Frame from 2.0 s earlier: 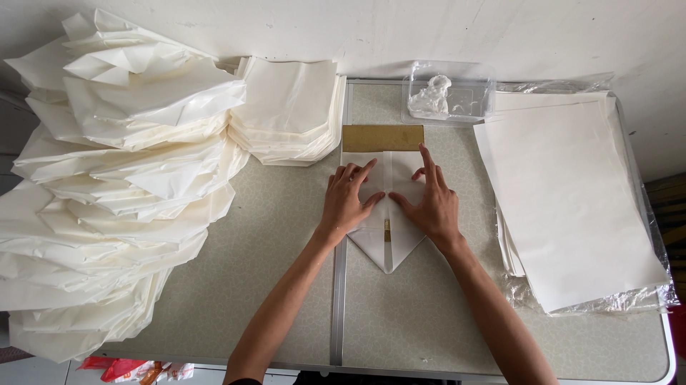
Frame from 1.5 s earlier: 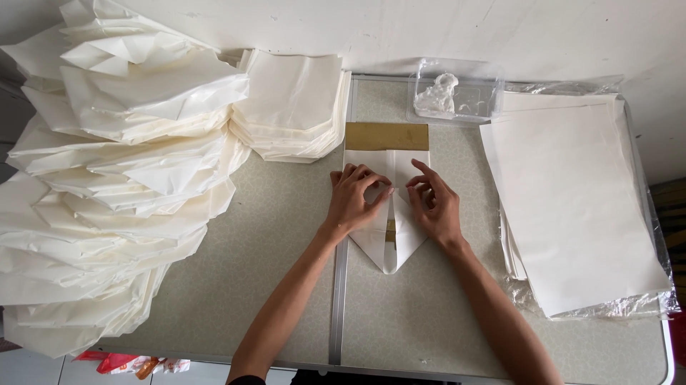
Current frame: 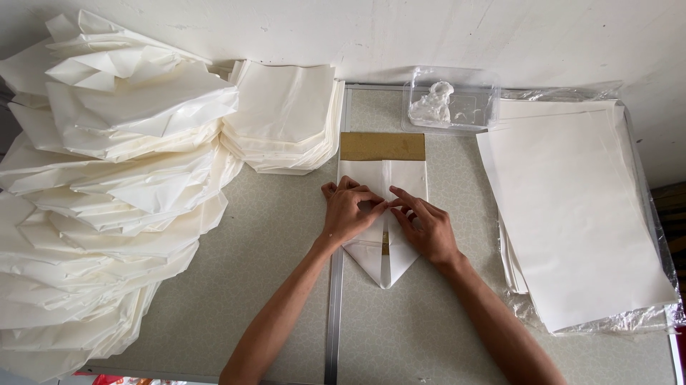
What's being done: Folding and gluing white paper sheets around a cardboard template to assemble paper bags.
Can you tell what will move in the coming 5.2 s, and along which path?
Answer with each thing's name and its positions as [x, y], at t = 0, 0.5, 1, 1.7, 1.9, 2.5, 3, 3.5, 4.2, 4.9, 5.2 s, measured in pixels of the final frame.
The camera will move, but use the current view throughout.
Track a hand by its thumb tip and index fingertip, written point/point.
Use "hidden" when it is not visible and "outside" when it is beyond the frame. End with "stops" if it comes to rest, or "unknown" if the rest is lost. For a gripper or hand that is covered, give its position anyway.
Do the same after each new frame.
left hand: [389, 204]/[384, 206] [392, 202]/[386, 208] [387, 203]/[392, 202] [390, 202]/[395, 188] [394, 201]/[394, 179] [392, 203]/[393, 180] [363, 239]/[376, 176] [356, 238]/[366, 188] [331, 218]/[351, 200] [356, 235]/[353, 204] [356, 229]/[354, 204]
right hand: [396, 211]/[390, 186] [397, 211]/[398, 184] [397, 210]/[404, 175] [398, 210]/[412, 170] [404, 205]/[412, 170] [399, 209]/[406, 173] [392, 211]/[405, 172] [393, 212]/[407, 172] [392, 211]/[402, 173] [387, 220]/[401, 178] [364, 226]/[382, 167]

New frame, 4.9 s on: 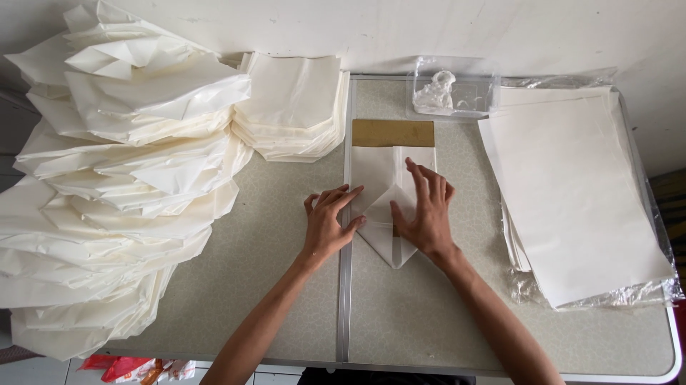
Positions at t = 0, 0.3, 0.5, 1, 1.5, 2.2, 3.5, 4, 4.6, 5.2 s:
left hand: [364, 219]/[361, 189] [364, 213]/[362, 190] [359, 212]/[361, 188] [361, 212]/[364, 185] [362, 216]/[377, 216] [363, 217]/[377, 213] [356, 222]/[376, 213] [355, 220]/[376, 215] [375, 218]/[378, 213] [403, 184]/[398, 177]
right hand: [395, 203]/[408, 161] [372, 210]/[389, 152] [371, 206]/[399, 137] [374, 208]/[397, 140] [407, 196]/[394, 158] [402, 224]/[376, 199] [405, 222]/[392, 191] [416, 219]/[402, 191] [444, 219]/[440, 196] [440, 222]/[435, 200]

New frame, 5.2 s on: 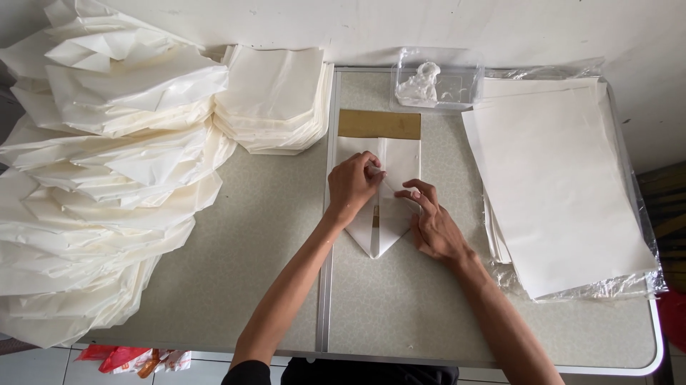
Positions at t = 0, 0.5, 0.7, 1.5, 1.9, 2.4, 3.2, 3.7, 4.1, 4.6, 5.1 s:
left hand: [383, 175]/[379, 169] [382, 176]/[377, 166] [385, 177]/[379, 166] [385, 176]/[381, 166] [385, 176]/[382, 166] [396, 188]/[390, 153] [393, 182]/[386, 150] [387, 179]/[388, 157] stops
right hand: [419, 214]/[410, 190] [392, 242]/[398, 192] [394, 245]/[397, 195] [397, 239]/[386, 190] [405, 231]/[395, 187] [428, 226]/[422, 180] [408, 230]/[404, 187] [404, 226]/[401, 184] [391, 235]/[399, 184] [405, 233]/[411, 183] [446, 232]/[450, 177]

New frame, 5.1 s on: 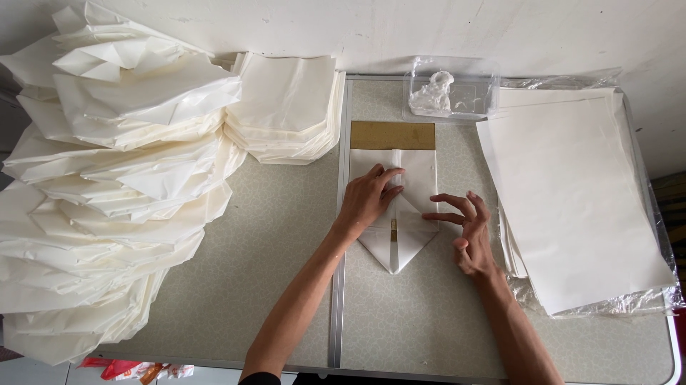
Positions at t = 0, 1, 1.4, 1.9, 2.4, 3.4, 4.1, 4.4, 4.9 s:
left hand: [399, 187]/[402, 171] [400, 185]/[404, 173] [398, 186]/[402, 172] [398, 185]/[401, 172] [399, 188]/[399, 174] [406, 216]/[406, 175] [433, 243]/[420, 185] [429, 244]/[424, 175] [405, 267]/[416, 178]
right hand: [465, 247]/[467, 190] [424, 287]/[428, 218] [420, 298]/[411, 231] [430, 241]/[475, 196] [411, 234]/[463, 181] [397, 234]/[450, 172] [426, 236]/[482, 176] stops

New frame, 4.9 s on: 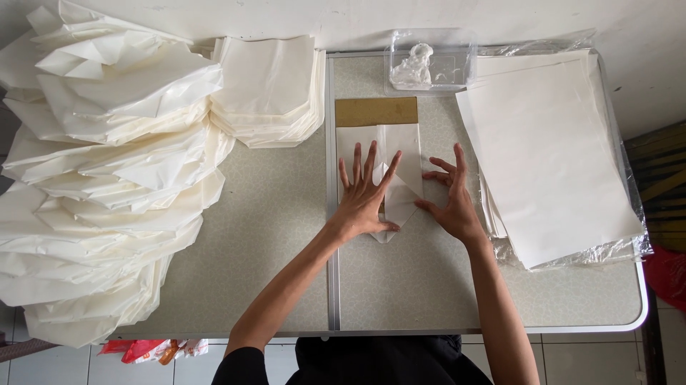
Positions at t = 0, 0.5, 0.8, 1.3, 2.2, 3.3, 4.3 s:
left hand: [394, 236]/[399, 152] [385, 241]/[395, 235] [398, 248]/[394, 237] [399, 248]/[394, 236] [403, 257]/[394, 226] [369, 265]/[382, 244] [344, 190]/[346, 176]
right hand: [414, 205]/[460, 144] [415, 202]/[439, 158] [405, 232]/[398, 208] [411, 228]/[404, 204] [403, 193]/[421, 145] [403, 194]/[420, 144] [337, 209]/[367, 141]

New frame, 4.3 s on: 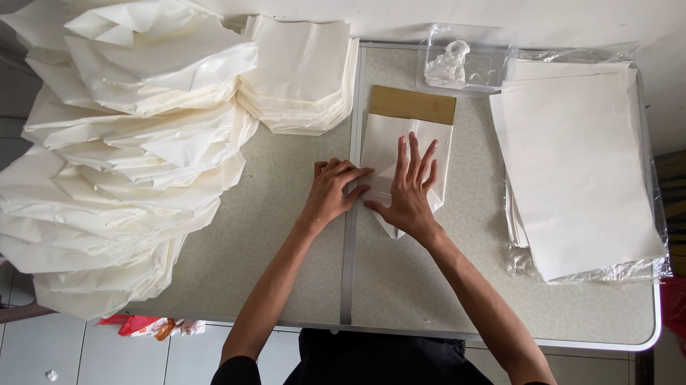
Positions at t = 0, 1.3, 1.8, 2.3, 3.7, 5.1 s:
left hand: [369, 185]/[371, 171] [373, 196]/[375, 180] [369, 193]/[375, 179] [369, 202]/[387, 186] [392, 181]/[407, 172] [386, 180]/[402, 167]
right hand: [360, 204]/[401, 138] [391, 210]/[439, 152] [388, 176]/[447, 111] [414, 182]/[427, 136] [425, 180]/[429, 136] [430, 188]/[448, 135]

